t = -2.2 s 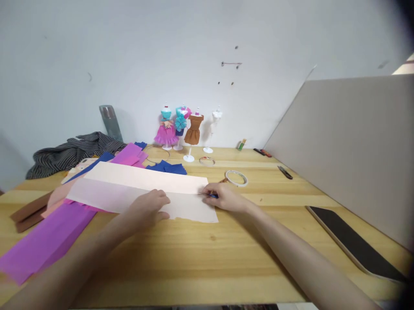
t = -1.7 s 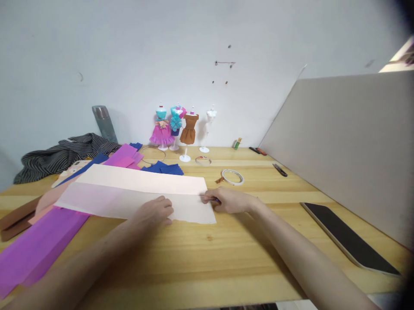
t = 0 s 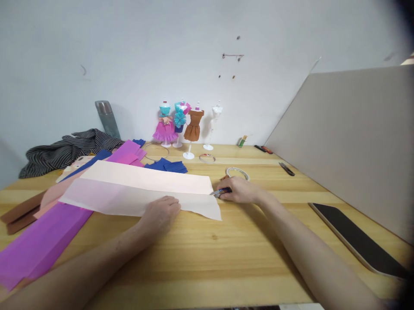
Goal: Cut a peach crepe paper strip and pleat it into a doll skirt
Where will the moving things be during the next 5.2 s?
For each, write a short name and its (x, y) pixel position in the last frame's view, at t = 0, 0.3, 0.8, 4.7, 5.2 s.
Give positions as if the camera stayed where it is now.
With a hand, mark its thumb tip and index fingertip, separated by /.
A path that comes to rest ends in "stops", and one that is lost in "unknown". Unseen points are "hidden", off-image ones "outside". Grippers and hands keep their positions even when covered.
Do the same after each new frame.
pale peach crepe paper strip: (144, 189) (143, 189) (144, 189) (162, 188) (163, 194)
small blue-handled scissors: (222, 191) (219, 192) (230, 186) (233, 181) (229, 185)
left hand: (175, 208)/(178, 214) (176, 207)/(178, 212) (173, 202)/(173, 205) unknown

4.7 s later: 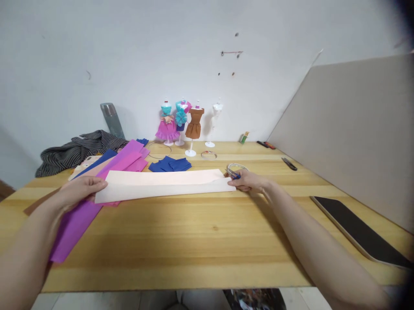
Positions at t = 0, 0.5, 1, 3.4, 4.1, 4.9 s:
pale peach crepe paper strip: (166, 184) (167, 189) (168, 189) (167, 180) (168, 196) (165, 193)
small blue-handled scissors: (234, 176) (230, 179) (231, 184) (232, 169) (231, 176) (227, 174)
right hand: (228, 185)/(229, 180) (226, 189)/(234, 186) (232, 194)/(236, 190) (223, 176)/(224, 172) (223, 185)/(224, 183) (222, 176)/(220, 176)

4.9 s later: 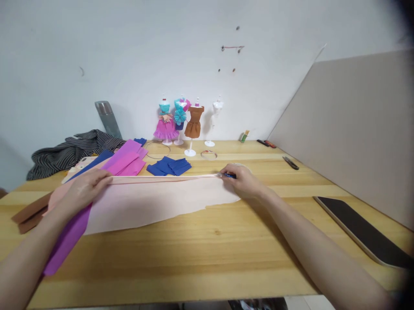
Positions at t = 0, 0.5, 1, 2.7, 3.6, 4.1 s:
pale peach crepe paper strip: (164, 196) (166, 195) (167, 204) (173, 206) (171, 205) hidden
small blue-handled scissors: (228, 175) (231, 170) (235, 176) (231, 176) (224, 184) (233, 172)
right hand: (223, 177)/(220, 177) (227, 173)/(223, 173) (226, 182)/(224, 183) (223, 181)/(222, 181) (221, 191)/(218, 188) (225, 179)/(223, 180)

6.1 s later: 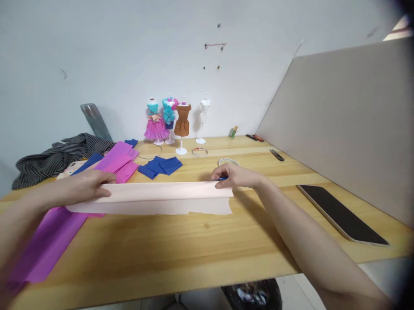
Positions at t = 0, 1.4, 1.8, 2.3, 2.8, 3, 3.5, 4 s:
pale peach crepe paper strip: (157, 198) (158, 191) (159, 187) (161, 190) (166, 189) stops
small blue-handled scissors: (221, 179) (227, 177) (227, 175) (215, 183) (216, 185) (217, 185) (212, 177) (213, 178)
right hand: (218, 187)/(217, 186) (222, 181)/(219, 184) (219, 181)/(215, 174) (213, 184)/(209, 177) (213, 185)/(209, 179) (214, 184)/(211, 177) (210, 179)/(205, 174) (216, 181)/(213, 182)

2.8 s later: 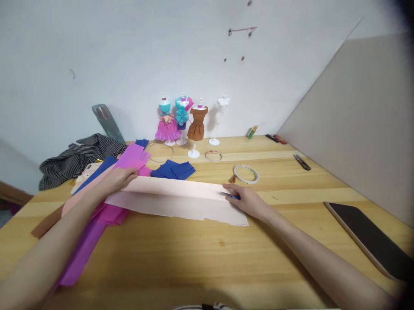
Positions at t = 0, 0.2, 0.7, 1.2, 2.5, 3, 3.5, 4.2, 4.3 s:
pale peach crepe paper strip: (179, 199) (181, 201) (180, 200) (180, 202) (177, 207) (184, 211) (179, 211) stops
small blue-handled scissors: (231, 195) (233, 196) (228, 188) (228, 190) (226, 215) (230, 223) (234, 210) (218, 206) (217, 206)
left hand: (138, 174)/(135, 179) (139, 178)/(135, 182) (140, 181)/(141, 181) (143, 181)/(144, 179) (164, 211)/(173, 197) (138, 187)/(142, 179) (117, 186)/(116, 189) (121, 193)/(116, 193) (121, 194)/(117, 193)
right hand: (228, 196)/(224, 188) (230, 196)/(226, 187) (225, 190)/(220, 183) (232, 194)/(229, 194) (223, 216)/(224, 216) (228, 221)/(214, 215) (223, 212)/(219, 214) (224, 209)/(221, 209) (223, 210)/(221, 210)

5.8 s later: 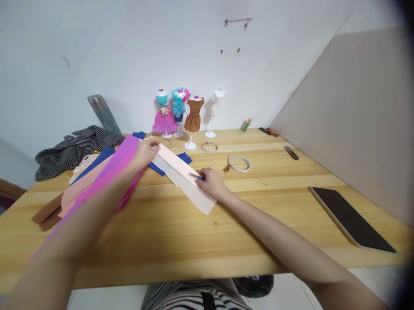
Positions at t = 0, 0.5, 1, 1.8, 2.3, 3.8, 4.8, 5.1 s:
pale peach crepe paper strip: (181, 174) (181, 172) (182, 173) (183, 173) (183, 173) (188, 169) (189, 165) (189, 166)
small blue-handled scissors: (199, 177) (216, 188) (216, 181) (218, 181) (223, 181) (222, 166) (232, 195) (231, 196)
left hand: (159, 149)/(160, 146) (197, 212)/(198, 212) (199, 212)/(199, 212) (198, 209)/(202, 205) (198, 210)/(201, 210) (191, 201)/(193, 201) (206, 204)/(205, 209) (207, 205)/(205, 210)
right hand: (199, 180)/(198, 177) (216, 190)/(214, 196) (211, 184)/(212, 183) (214, 182)/(217, 184) (216, 184)/(215, 184) (218, 168)/(218, 169) (237, 202)/(235, 199) (235, 202)/(235, 200)

